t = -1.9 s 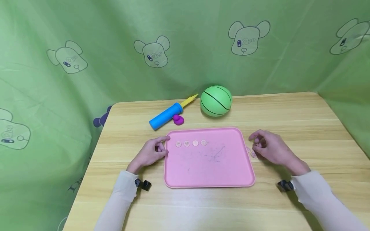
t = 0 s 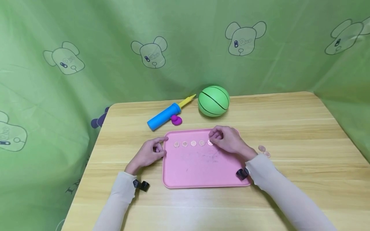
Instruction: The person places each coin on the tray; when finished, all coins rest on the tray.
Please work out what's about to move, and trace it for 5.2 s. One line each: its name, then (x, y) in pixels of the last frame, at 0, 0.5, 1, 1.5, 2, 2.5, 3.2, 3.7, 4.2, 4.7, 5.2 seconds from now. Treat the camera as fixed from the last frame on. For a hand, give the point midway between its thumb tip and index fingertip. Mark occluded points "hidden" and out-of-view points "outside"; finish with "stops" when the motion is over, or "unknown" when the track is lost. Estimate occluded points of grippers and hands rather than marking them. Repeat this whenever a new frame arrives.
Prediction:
coin: (267, 154) (267, 154) (267, 154) (267, 154) (267, 154) (267, 154) (267, 154) (266, 153) (243, 147) (215, 148) (192, 151)
right hand: (219, 138) (222, 138) (239, 138) (256, 136) (267, 140) (272, 150) (270, 152) (271, 151) (250, 144) (223, 145) (199, 147)

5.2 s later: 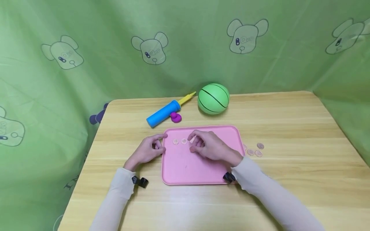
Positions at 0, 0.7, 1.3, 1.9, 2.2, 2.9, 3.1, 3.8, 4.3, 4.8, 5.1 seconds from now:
coin: (192, 149) (176, 151) stops
coin: (260, 146) (260, 146) (260, 146) (260, 146) (260, 146) (260, 146) (260, 145) (262, 145) (258, 144) (245, 141) (235, 139)
right hand: (198, 145) (183, 145) (192, 145) (228, 140) (243, 139) (265, 144) (267, 145) (268, 145) (267, 143) (254, 139) (245, 138)

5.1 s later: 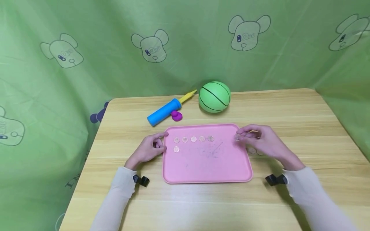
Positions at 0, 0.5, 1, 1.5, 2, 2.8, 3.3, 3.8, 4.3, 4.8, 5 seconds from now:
coin: (236, 138) (218, 138) (200, 144) (189, 148) (185, 148) stops
right hand: (246, 136) (228, 138) (210, 143) (198, 146) (194, 147) (199, 151) (199, 151) (209, 141) (238, 132) (251, 138) (251, 142)

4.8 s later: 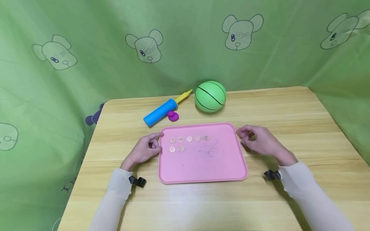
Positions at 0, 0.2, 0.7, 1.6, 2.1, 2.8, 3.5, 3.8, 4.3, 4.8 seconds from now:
coin: (242, 144) (242, 144) (243, 144) (224, 141) (198, 147) (193, 147) stops
right hand: (247, 136) (247, 140) (249, 142) (232, 137) (205, 144) (203, 143) (215, 140) (225, 139) (245, 135) (256, 144)

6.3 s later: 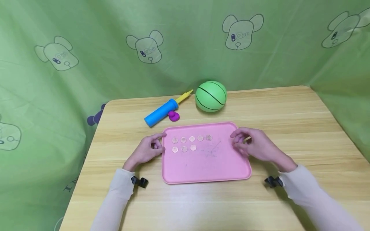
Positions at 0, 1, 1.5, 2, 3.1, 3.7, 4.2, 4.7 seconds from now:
coin: (235, 145) (202, 146) stops
coin: (257, 150) (257, 150) (257, 150) hidden (256, 150) (258, 151) (250, 150) (234, 146)
right hand: (241, 142) (210, 142) (213, 141) (233, 140) (261, 147) (261, 150) (256, 147) (244, 142)

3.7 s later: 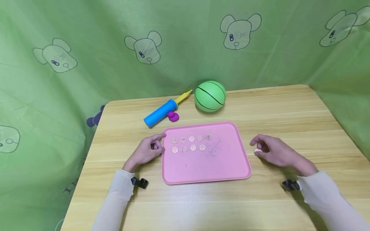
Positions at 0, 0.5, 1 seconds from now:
coin: (257, 150) (249, 150) (234, 145)
right hand: (260, 149) (255, 147) (243, 141)

